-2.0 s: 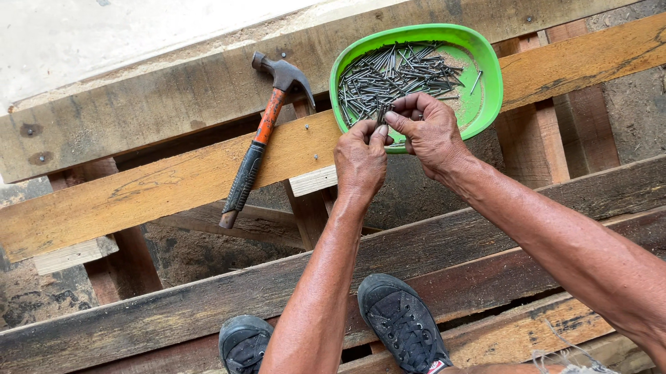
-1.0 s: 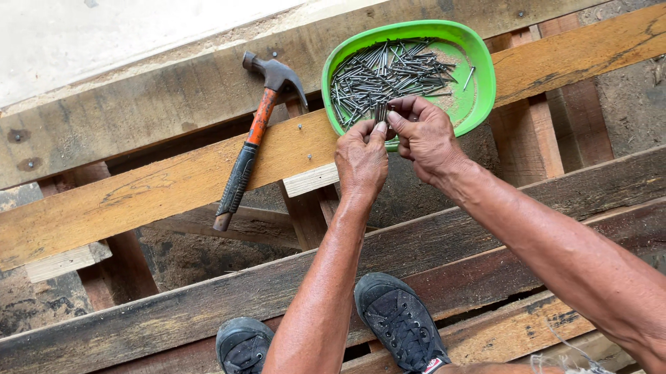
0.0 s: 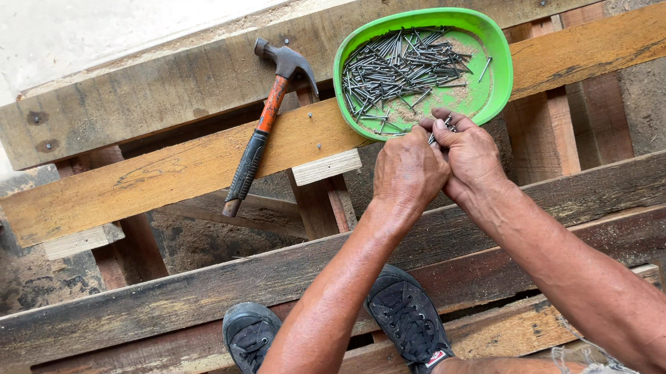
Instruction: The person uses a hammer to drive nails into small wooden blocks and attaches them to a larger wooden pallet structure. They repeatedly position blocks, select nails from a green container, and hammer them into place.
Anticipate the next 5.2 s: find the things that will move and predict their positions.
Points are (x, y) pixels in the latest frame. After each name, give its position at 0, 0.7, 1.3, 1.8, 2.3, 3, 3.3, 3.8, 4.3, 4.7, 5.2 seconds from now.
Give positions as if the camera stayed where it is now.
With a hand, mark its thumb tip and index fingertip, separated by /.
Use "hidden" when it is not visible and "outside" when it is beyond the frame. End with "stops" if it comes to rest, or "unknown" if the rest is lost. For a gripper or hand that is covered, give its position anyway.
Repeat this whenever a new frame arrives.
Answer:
green plastic tray of nails: (423, 74) (426, 74) (426, 59) (416, 73) stops
bunch of nails: (441, 128) hidden hidden hidden hidden hidden hidden hidden hidden hidden (355, 223)
long weathered plank, dark on one side and brown on the other: (356, 260) (356, 260) (356, 260) (357, 255) (343, 221) (350, 217) (350, 217) (344, 203) stops
left hand: (435, 144)/(425, 149) (353, 178)/(333, 148) (329, 176)/(334, 161) (339, 231)/(307, 248) (319, 193)/(295, 214) (326, 261)/(313, 200) (317, 245)/(303, 201) (298, 246)/(281, 194) (297, 247)/(282, 192) (300, 238)/(283, 192) (231, 228)/(227, 232)
right hand: (436, 121)/(435, 111) (456, 126)/(444, 153) (450, 101)/(443, 118) (380, 211)/(413, 224) (367, 175)/(407, 187) (406, 243)/(395, 173) (406, 235)/(394, 174) (389, 220)/(375, 159) (387, 223)/(373, 163) (380, 216)/(376, 169) (345, 224)/(335, 214)

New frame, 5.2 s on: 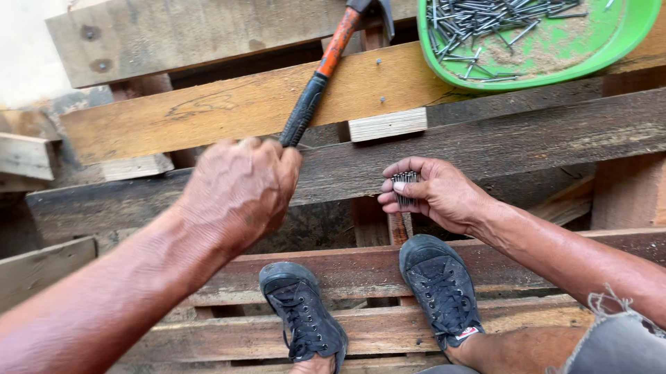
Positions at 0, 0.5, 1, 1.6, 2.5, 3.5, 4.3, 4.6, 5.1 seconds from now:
claw hammer with orange and black handle: (330, 60) (330, 60) (330, 60) (329, 53) (293, 202) (252, 162) (243, 95) stops
bunch of nails: (405, 188) (385, 153) (411, 161) (410, 146) (412, 152) (419, 179) hidden hidden hidden
long weathered plank, dark on one side and brown on the other: (393, 164) (393, 164) (393, 164) (393, 164) (393, 164) (393, 164) (388, 161) (391, 202) (391, 167)
left hand: (282, 178)/(278, 181) (267, 122)/(260, 133) (315, 105)/(280, 88) (327, 98)/(303, 101) (275, 236)/(261, 225) (252, 181)/(218, 180) (295, 183)/(299, 152) (298, 223)/(310, 207) (308, 194)/(298, 155)
right hand: (395, 187)/(385, 175) (373, 141)/(373, 133) (406, 144)/(405, 151) (396, 142)/(400, 149) (394, 144)/(394, 154) (414, 163)/(411, 176) (457, 167)/(469, 185) (482, 178)/(493, 194) (484, 152)/(494, 182)

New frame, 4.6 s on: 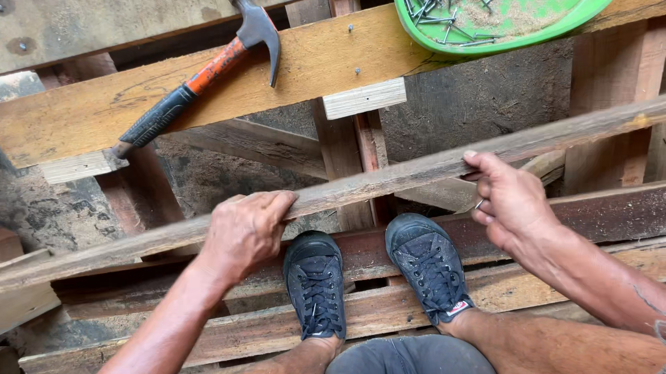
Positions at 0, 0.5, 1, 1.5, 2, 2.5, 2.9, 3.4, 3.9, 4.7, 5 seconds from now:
bunch of nails: hidden hidden hidden hidden hidden hidden hidden hidden (430, 186) (403, 128) (402, 126)
long weathered plank, dark on one side and brown on the other: (375, 184) (372, 147) (374, 157) (374, 142) (374, 144) (376, 143) (373, 142) stops
left hand: (279, 214)/(290, 196) (287, 182)/(272, 141) (282, 218)/(275, 146) (282, 200)/(271, 130) (289, 205)/(276, 130) (285, 201)/(276, 128) (277, 205)/(263, 132) (262, 201)/(252, 135) (310, 192)/(285, 122) (301, 194)/(282, 123) (330, 192)/(301, 133)
right hand: (466, 152)/(478, 168) (465, 125)/(476, 155) (470, 141)/(483, 172) (474, 121)/(486, 150) (478, 127)/(486, 149) (479, 128)/(489, 147) (465, 133)/(474, 158) (451, 130)/(465, 153) (428, 169)/(420, 160) (386, 123)/(380, 122) (385, 123)/(376, 117)

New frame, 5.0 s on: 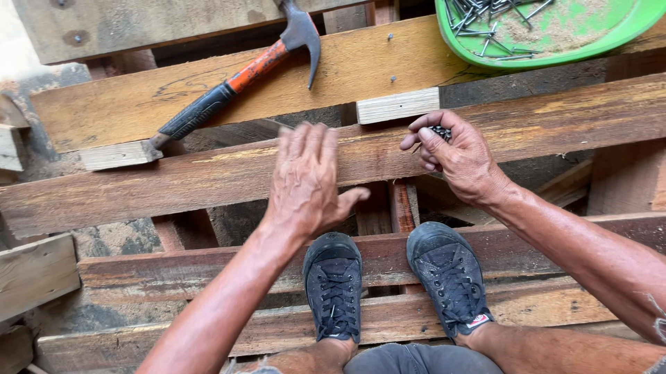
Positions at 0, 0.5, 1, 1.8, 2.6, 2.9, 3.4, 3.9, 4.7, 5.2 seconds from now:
claw hammer with orange and black handle: (245, 76) (245, 76) (245, 76) (254, 85) (351, 193) (354, 189) (356, 191) (340, 176) (346, 178) (354, 209)
bunch of nails: (438, 134) (427, 157) (434, 162) (438, 146) hidden hidden hidden hidden hidden hidden
single steel nail: hidden (401, 164) (404, 157) (413, 135) hidden hidden hidden hidden hidden hidden
left hand: (361, 195)/(337, 136) (389, 177)/(392, 176) (375, 164)/(372, 162) (243, 122)/(218, 120) (337, 224)/(316, 215) (338, 223)/(316, 214) (339, 224)/(315, 216) (326, 213)/(308, 206) (334, 211)/(307, 211) (344, 226)/(320, 219)
right hand: (421, 130)/(412, 124) (410, 157)/(398, 140) (406, 155)/(405, 153) (413, 132)/(409, 133) (415, 137)/(410, 141) (412, 139)/(410, 142) (411, 139)/(408, 136) (432, 172)/(452, 180) (431, 173)/(456, 181) (428, 173)/(458, 180)

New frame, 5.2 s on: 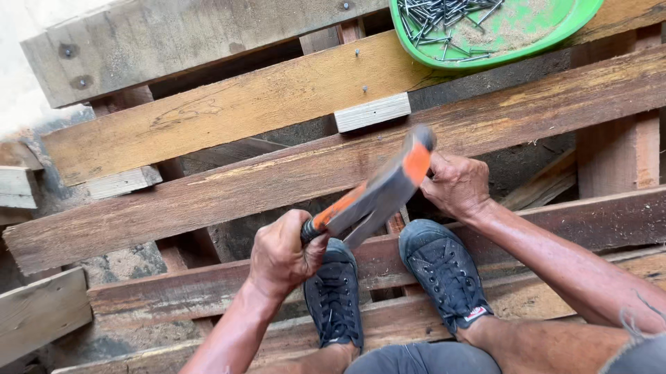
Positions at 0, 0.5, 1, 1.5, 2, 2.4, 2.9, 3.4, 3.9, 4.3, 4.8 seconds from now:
claw hammer with orange and black handle: (338, 211) (336, 180) (331, 182) (329, 180) (328, 181) (331, 184) (345, 210) (343, 224) (337, 196) (339, 193) (354, 223)
bunch of nails: hidden (441, 151) (433, 156) (420, 159) (417, 156) (419, 165) (422, 165) (438, 146) (441, 144) (446, 143) (452, 141)
single steel nail: hidden hidden hidden (412, 152) (398, 157) (395, 161) (391, 162) stops
left hand: (329, 226)/(308, 223) (330, 217)/(307, 219) (323, 211)/(304, 215) (321, 208)/(311, 215) (322, 208)/(311, 218) (321, 214)/(307, 220) (335, 241)/(308, 245) (335, 248)/(312, 246) (326, 231)/(301, 232) (329, 227)/(302, 231) (342, 240)/(319, 232)
right hand: (408, 174)/(437, 178) (428, 130)/(428, 129) (429, 134)/(426, 132) (414, 138)/(410, 140) (400, 155)/(396, 154) (396, 161)/(391, 160) (400, 162)/(392, 168) (419, 147)/(411, 141) (422, 137)/(416, 134) (428, 135)/(419, 132) (446, 116)/(435, 113)

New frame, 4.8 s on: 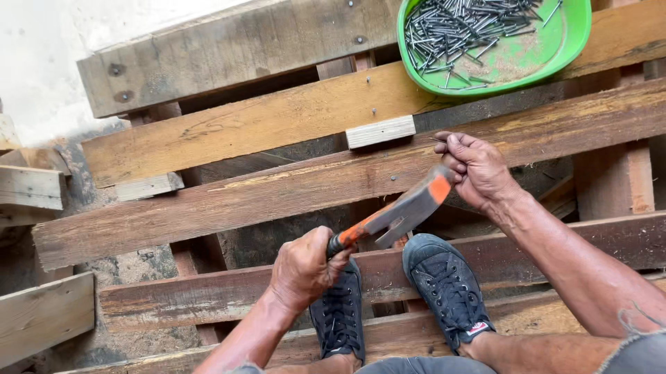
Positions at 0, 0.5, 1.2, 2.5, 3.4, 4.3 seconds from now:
claw hammer with orange and black handle: (359, 231) (340, 187) (331, 160) (338, 119) (300, 139) (301, 142)
bunch of nails: (453, 161) (459, 160) hidden hidden (425, 169) (406, 180)
left hand: (347, 246)/(326, 239) (331, 224)/(308, 229) (326, 185)/(307, 187) (338, 154)/(313, 162) (312, 168)/(288, 179) (184, 184)/(117, 185)
right hand: (447, 138)/(437, 135) (442, 145)/(436, 146) (427, 153)/(421, 153) (419, 154)/(413, 153) (414, 147)/(402, 158) (392, 167)/(377, 168)

